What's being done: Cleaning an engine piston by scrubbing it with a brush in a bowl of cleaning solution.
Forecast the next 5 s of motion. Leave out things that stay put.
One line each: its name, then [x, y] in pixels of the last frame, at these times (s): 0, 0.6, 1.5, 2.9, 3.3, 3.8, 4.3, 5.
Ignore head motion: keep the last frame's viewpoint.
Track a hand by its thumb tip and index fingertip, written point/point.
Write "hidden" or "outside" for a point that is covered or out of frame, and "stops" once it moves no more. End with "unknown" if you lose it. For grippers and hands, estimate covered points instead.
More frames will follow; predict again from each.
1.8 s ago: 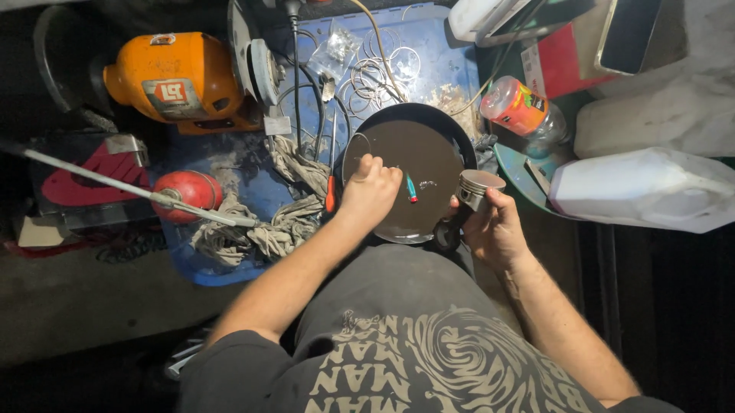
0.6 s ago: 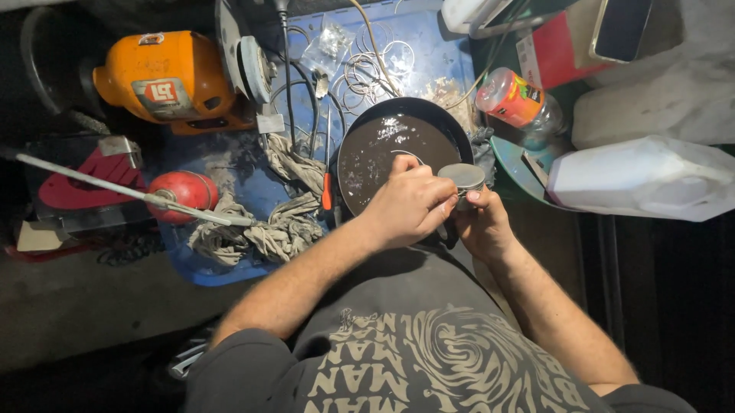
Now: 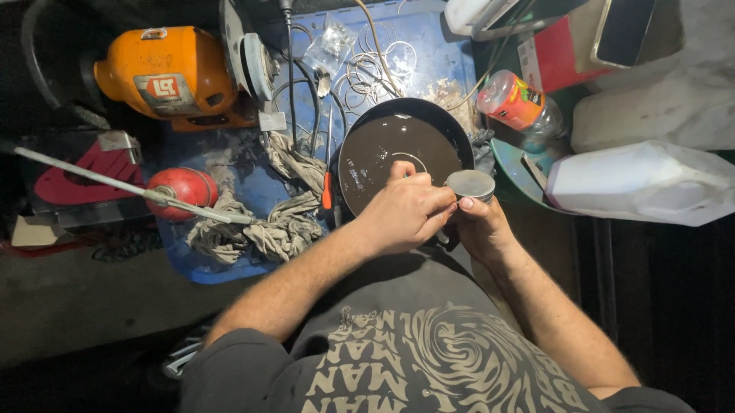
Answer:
metal piston with connecting rod: [469, 192] [447, 185] [466, 191] [447, 187] [445, 188] [443, 193] [447, 202] [445, 207]
curved piston ring piece: [410, 156] [391, 158] [363, 145] [395, 139] [404, 143] [408, 147] [408, 157] [418, 162]
left hand: [453, 210]/[440, 214] [442, 203]/[436, 203] [418, 197]/[414, 197] [441, 205]/[423, 203] [443, 208]/[427, 209] [442, 215]/[423, 218] [444, 230]/[432, 228] [434, 225]/[422, 223]
right hand: [466, 200]/[452, 184] [461, 188]/[436, 195] [454, 205]/[440, 181] [464, 187]/[443, 171] [456, 198]/[443, 181] [443, 211]/[436, 186] [449, 223]/[446, 192] [438, 230]/[427, 189]

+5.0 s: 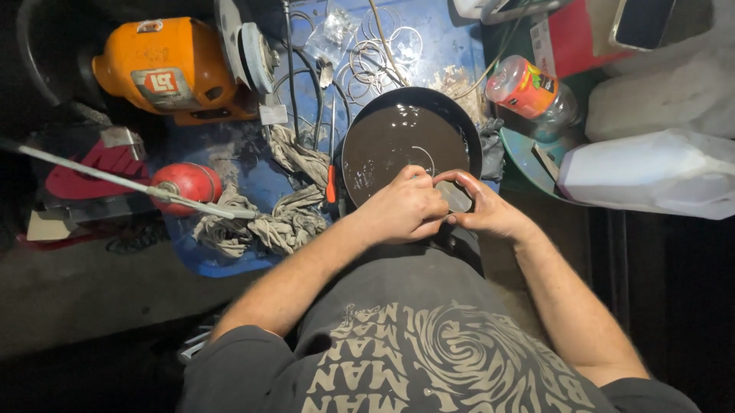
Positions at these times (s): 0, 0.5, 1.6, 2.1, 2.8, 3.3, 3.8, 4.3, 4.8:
metal piston with connecting rod: [454, 200] [448, 202] [419, 217] [466, 206] [491, 230] [464, 190] [455, 190] [467, 186] [451, 179]
curved piston ring piece: [426, 154] [430, 154] [409, 165] [455, 155] [475, 187] [441, 150] [425, 140] [423, 142] [411, 143]
left hand: [442, 219]/[430, 217] [434, 221]/[420, 217] [410, 242]/[409, 232] [450, 224]/[436, 217] [472, 240]/[469, 240] [446, 206]/[440, 201] [432, 197]/[427, 191] [441, 190]/[433, 189] [449, 183]/[432, 185]
right hand: [446, 223]/[436, 181] [437, 222]/[430, 190] [414, 241]/[408, 202] [451, 223]/[457, 195] [477, 238]/[479, 216] [455, 205]/[446, 179] [449, 204]/[449, 170] [461, 185]/[464, 175] [469, 157]/[442, 161]

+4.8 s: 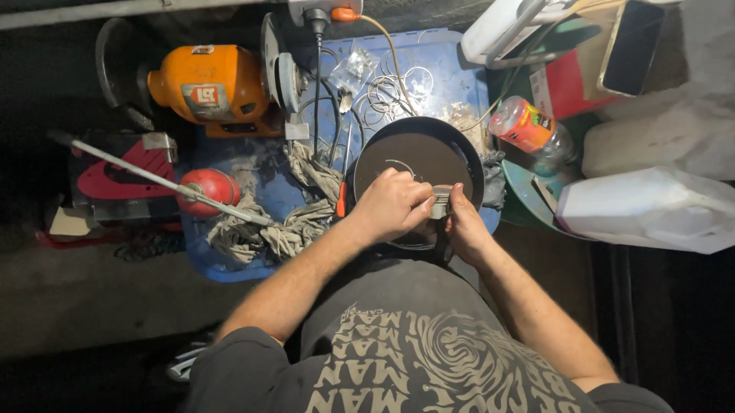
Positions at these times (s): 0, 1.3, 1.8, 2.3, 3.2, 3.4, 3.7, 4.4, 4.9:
metal piston with connecting rod: [441, 203] [446, 202] [448, 202] [450, 203] [452, 205] [455, 207] stops
curved piston ring piece: [402, 164] [395, 170] [400, 168] [405, 168] [395, 166] [407, 168] [405, 175] [395, 177] [415, 176]
left hand: [436, 204]/[420, 206] [439, 204]/[426, 205] [440, 205]/[429, 206] [443, 208]/[431, 210] [444, 207]/[426, 212] [448, 213]/[432, 216] [451, 218]/[433, 221] [445, 215]/[425, 219] [447, 217]/[431, 221]
right hand: [458, 183]/[433, 186] [442, 193]/[432, 189] [445, 198]/[437, 195] [447, 201]/[441, 202] [452, 200]/[437, 192] [455, 204]/[437, 194] [452, 213]/[436, 202] [453, 202]/[440, 192] [455, 210]/[437, 192]

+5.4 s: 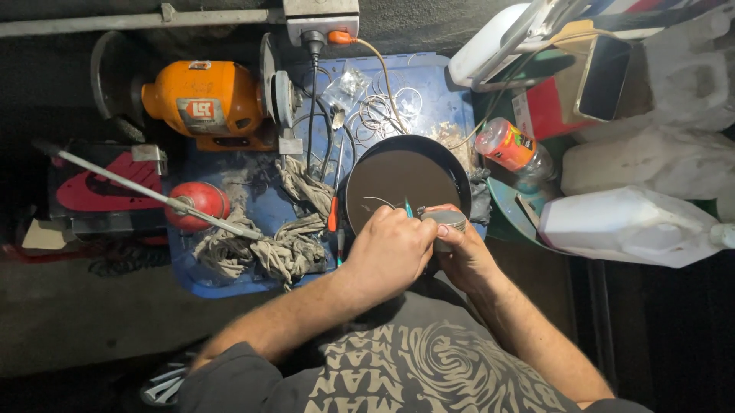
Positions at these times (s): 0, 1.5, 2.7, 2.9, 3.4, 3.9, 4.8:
metal piston with connecting rod: [446, 227] [455, 222] [468, 197] [462, 193] [470, 187] [477, 178] [474, 177]
curved piston ring piece: [380, 200] [415, 201] [425, 183] [415, 182] [427, 160] [394, 190] [438, 172]
left hand: [437, 238]/[425, 238] [461, 246]/[437, 249] [472, 212]/[453, 220] [467, 210]/[447, 223] [482, 210]/[467, 215] [475, 210]/[468, 217] [509, 204]/[494, 216]
right hand: [440, 229]/[427, 210] [465, 224]/[431, 232] [471, 202]/[439, 188] [463, 203]/[440, 181] [483, 193]/[444, 189] [469, 196]/[471, 168] [487, 182]/[452, 189]

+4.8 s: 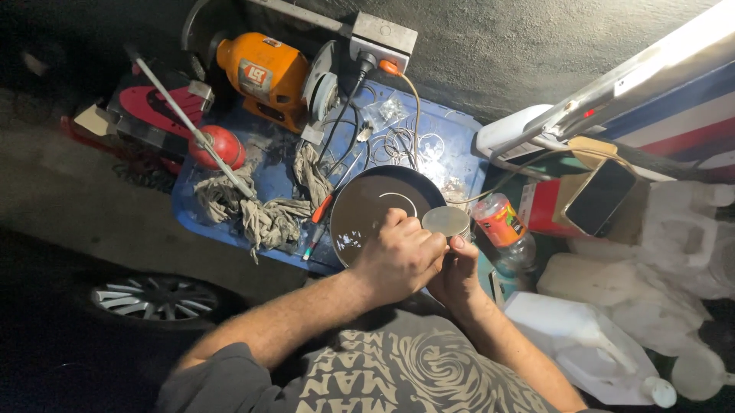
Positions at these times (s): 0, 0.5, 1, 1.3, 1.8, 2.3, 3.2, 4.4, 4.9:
metal piston with connecting rod: [447, 228] [447, 223] [456, 229] [458, 229] [463, 234] [473, 238] [455, 270] [415, 263] [411, 252]
curved piston ring piece: [401, 197] [366, 223] [394, 203] [373, 214] [374, 219] [380, 198] [365, 179] [368, 197] [372, 199]
left hand: [446, 249]/[430, 255] [439, 240]/[429, 251] [445, 250]/[435, 252] [442, 252]/[439, 256] [442, 258]/[436, 261] [425, 250]/[417, 256] [376, 214]/[373, 217] [382, 227]/[383, 227] [393, 243]/[390, 244]
right hand: [456, 237]/[424, 230] [445, 235]/[429, 233] [459, 241]/[439, 228] [460, 238]/[441, 235] [458, 247]/[440, 233] [495, 252]/[456, 221] [472, 282]/[438, 250] [423, 265]/[399, 253] [403, 256]/[411, 246]

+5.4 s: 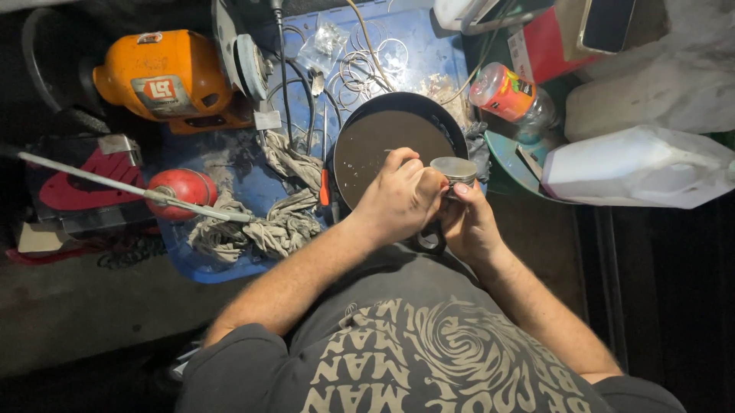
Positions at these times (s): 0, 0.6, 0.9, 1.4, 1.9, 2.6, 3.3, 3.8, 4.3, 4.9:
metal piston with connecting rod: [454, 178] [463, 186] [454, 179] [444, 171] [444, 178] [448, 181] [441, 169] [452, 179] [469, 189] [451, 181]
curved piston ring piece: [392, 150] [415, 152] [398, 149] [378, 155] [381, 153] [391, 151] [361, 141] [391, 148] [347, 169] [397, 148]
left hand: [445, 187]/[435, 186] [445, 198]/[438, 196] [440, 190]/[431, 189] [450, 182]/[438, 183] [450, 190]/[440, 188] [431, 194]/[427, 184] [426, 181]/[420, 173] [450, 193]/[447, 190] [413, 190]/[412, 187] [438, 197]/[432, 201]
right hand: [458, 183]/[454, 177] [456, 192]/[448, 199] [457, 184]/[445, 175] [460, 169]/[429, 193] [463, 182]/[440, 198] [443, 185]/[446, 211] [459, 169]/[434, 176] [461, 185]/[454, 213] [469, 200]/[440, 190] [475, 184]/[439, 197]

